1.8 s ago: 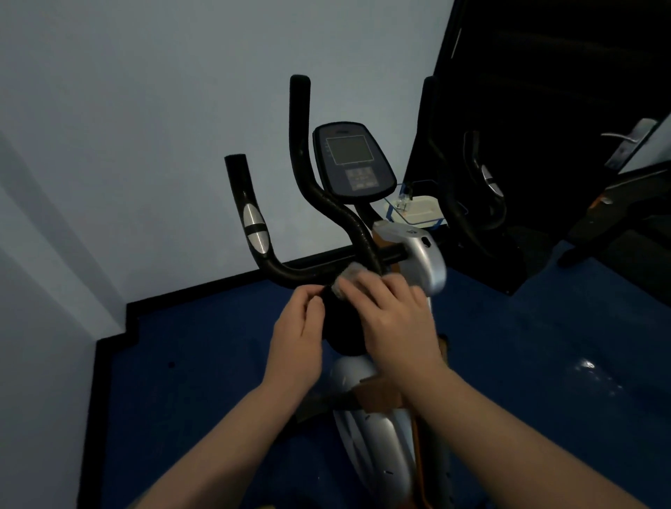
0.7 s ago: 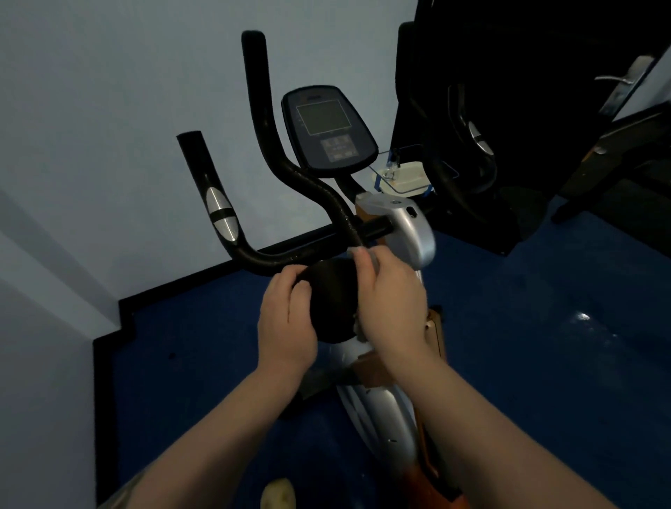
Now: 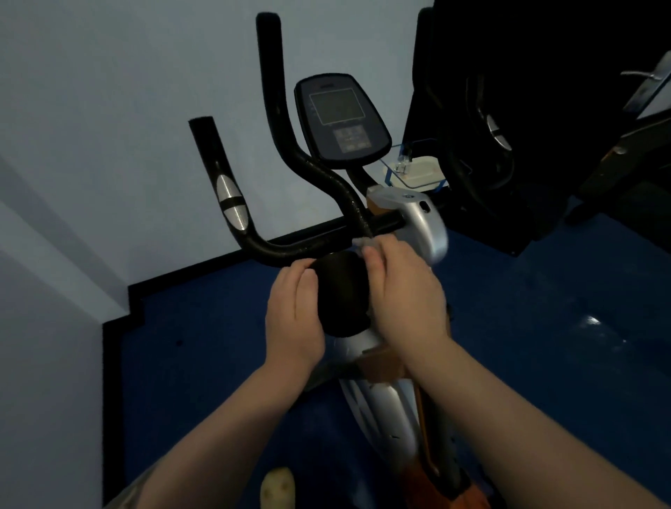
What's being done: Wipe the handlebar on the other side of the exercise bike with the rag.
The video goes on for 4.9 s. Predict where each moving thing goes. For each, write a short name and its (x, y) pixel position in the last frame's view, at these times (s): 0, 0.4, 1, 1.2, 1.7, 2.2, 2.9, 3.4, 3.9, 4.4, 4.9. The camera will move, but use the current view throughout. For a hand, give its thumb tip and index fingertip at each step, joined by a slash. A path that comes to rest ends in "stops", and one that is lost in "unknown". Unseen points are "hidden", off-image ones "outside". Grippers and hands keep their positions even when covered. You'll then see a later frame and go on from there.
gray rag: (363, 246) (304, 276) (313, 262) (341, 299) (400, 251) (372, 240) (359, 213) (351, 207) (359, 214) (317, 174) (297, 160)
left hand: (307, 270)/(332, 265) (267, 285)/(305, 282) (283, 283)/(320, 282) (296, 271)/(321, 279) (330, 251)/(338, 239) (342, 254)/(356, 247) (335, 241)/(336, 249) (332, 232)/(335, 246) (336, 231)/(337, 244) (307, 214)/(313, 212) (212, 114)/(223, 120)
right hand: (370, 246)/(365, 255) (314, 296)/(306, 271) (320, 277)/(317, 259) (349, 298)/(342, 291) (396, 238)/(393, 237) (361, 247)/(366, 249) (345, 213)/(359, 215) (335, 203)/(350, 202) (341, 201)/(355, 205) (296, 160)/(310, 158) (285, 164)/(299, 158)

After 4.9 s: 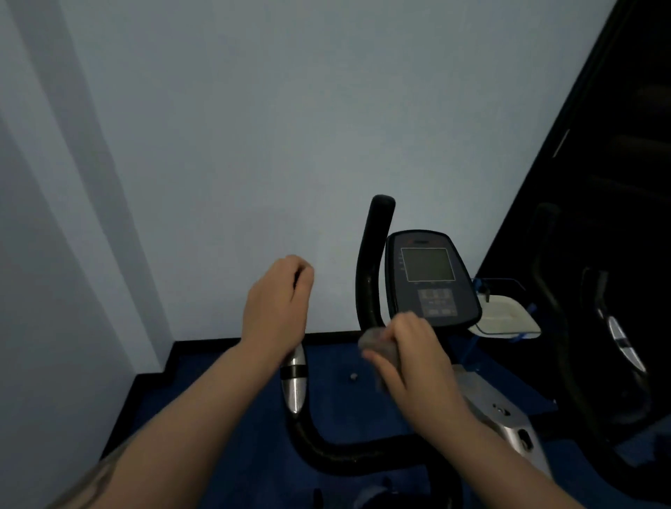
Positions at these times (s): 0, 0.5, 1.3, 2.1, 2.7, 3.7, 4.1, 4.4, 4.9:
gray rag: (377, 347) (369, 307) (395, 230) (364, 286) (345, 263) (386, 234) (366, 276) (377, 308) (393, 355)
left hand: (304, 270)/(312, 273) (298, 268)/(312, 287) (295, 267)/(308, 287) (296, 268)/(306, 287) (296, 268)/(301, 292) (297, 269)/(302, 291) (295, 269)/(303, 289) (296, 269)/(311, 279) (381, 417)/(395, 402)
right hand: (363, 344)/(382, 349) (353, 281)/(369, 286) (391, 202)/(402, 206) (357, 269)/(368, 270) (345, 280)/(348, 281) (401, 195)/(397, 194) (375, 245)/(379, 257) (374, 277)/(385, 282) (386, 334)/(386, 326)

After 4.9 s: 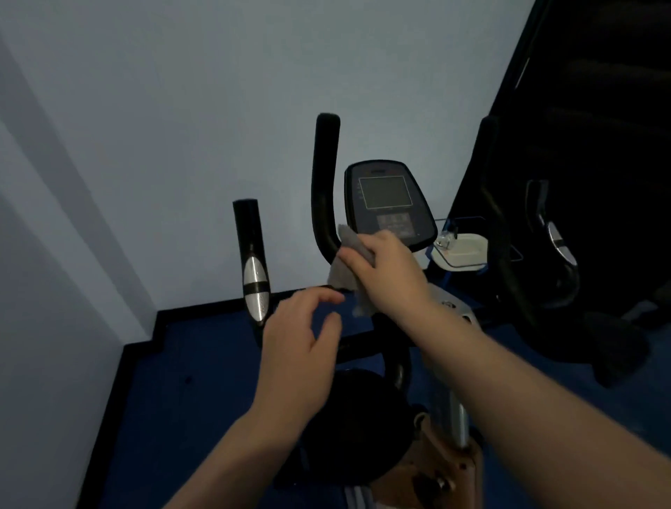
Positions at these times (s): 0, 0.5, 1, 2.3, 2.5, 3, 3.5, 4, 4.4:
gray rag: (349, 267) (406, 364) (392, 344) (317, 343) (293, 335) (275, 329) (253, 259) (257, 228) (238, 236)
left hand: (334, 310)/(347, 297) (343, 326)/(359, 317) (344, 328)/(361, 323) (263, 314)/(276, 306) (263, 313)/(276, 305) (222, 246)/(233, 237) (213, 208)/(243, 196) (210, 212)/(238, 194) (210, 212)/(240, 197)
right hand: (340, 246)/(342, 243) (397, 370)/(398, 331) (389, 342)/(390, 312) (321, 357)/(306, 327) (276, 349)/(283, 337) (258, 341)/(271, 333) (244, 253)/(262, 251) (240, 230)/(269, 217) (224, 237)/(254, 218)

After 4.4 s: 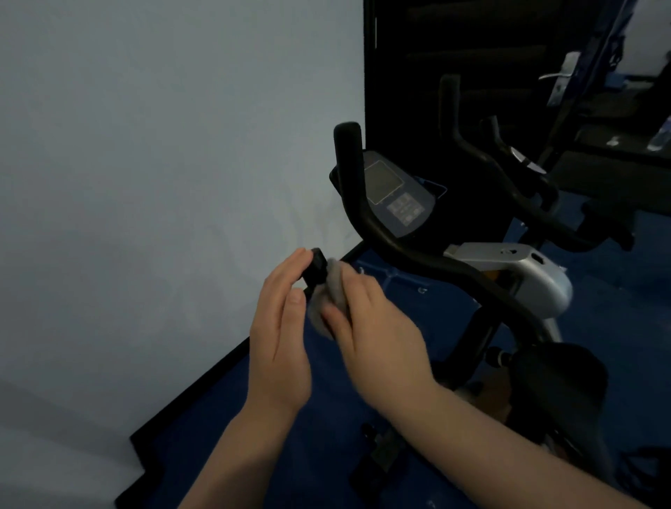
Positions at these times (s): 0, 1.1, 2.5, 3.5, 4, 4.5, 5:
gray rag: (328, 297) hidden (479, 316) (378, 308) (397, 346) (338, 284) (318, 266)
left hand: (294, 289)/(311, 254) (330, 268)/(351, 263) (363, 275)/(366, 282) (362, 273)/(365, 276) (360, 279)/(368, 281) (300, 290)/(312, 245) (288, 286)/(310, 243)
right hand: (322, 307)/(325, 269) (325, 302)/(336, 280) (456, 310)/(488, 327) (380, 312)/(380, 307) (399, 364)/(400, 326) (338, 281)/(344, 252) (317, 268)/(315, 241)

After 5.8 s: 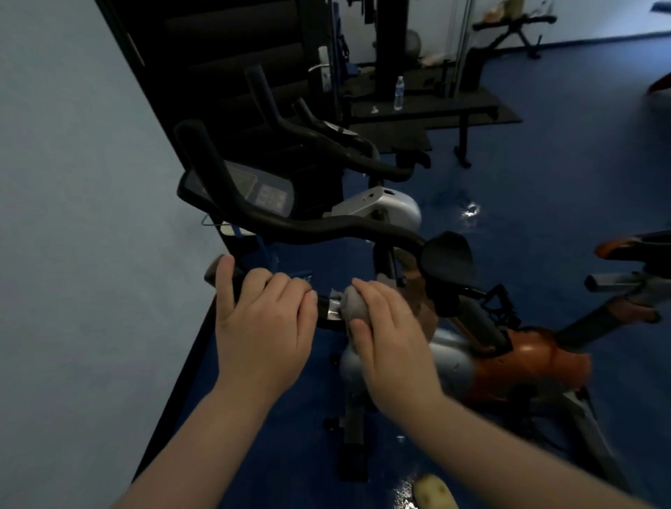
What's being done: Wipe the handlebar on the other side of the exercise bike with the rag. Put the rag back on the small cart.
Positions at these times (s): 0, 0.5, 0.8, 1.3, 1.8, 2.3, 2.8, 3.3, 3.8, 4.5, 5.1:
gray rag: (353, 304) (371, 266) (377, 254) (385, 265) (240, 257) (283, 298) (467, 371) outside outside outside outside
left hand: (302, 282)/(297, 297) (299, 280)/(295, 296) (297, 279)/(296, 296) (298, 283)/(299, 295) (214, 300)/(208, 253) (260, 337)/(224, 283) (452, 383)/(446, 332) outside outside outside outside
right hand: (354, 315)/(352, 283) (370, 277)/(393, 259) (371, 262)/(394, 255) (385, 263)/(388, 261) (248, 254)/(245, 265) (286, 317)/(274, 282) (460, 369)/(460, 331) outside outside outside outside

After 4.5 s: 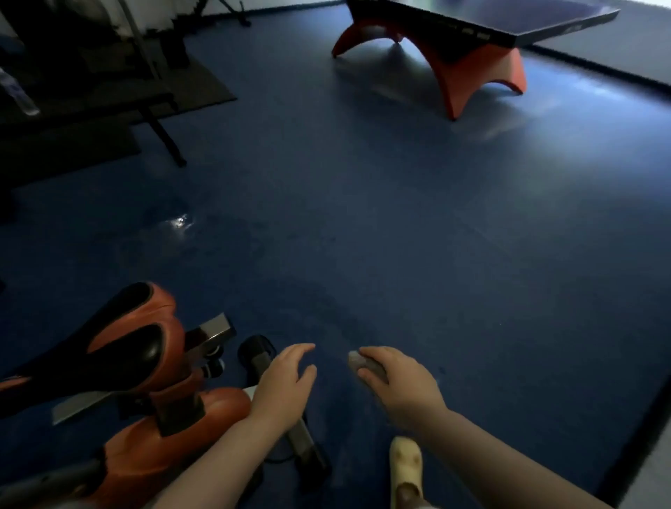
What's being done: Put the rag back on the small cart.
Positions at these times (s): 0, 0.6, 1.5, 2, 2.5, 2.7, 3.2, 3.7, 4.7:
gray rag: (365, 364) (351, 275) (226, 171) (145, 177) (24, 185) outside outside outside outside
left hand: (313, 361)/(315, 340) (311, 299)/(305, 288) (198, 203)/(192, 202) (134, 211)/(123, 215) (9, 218)/outside outside outside outside outside
right hand: (360, 365)/(359, 345) (349, 273)/(341, 266) (223, 168)/(216, 170) (140, 176)/(131, 180) (15, 183)/(6, 191) outside outside outside outside

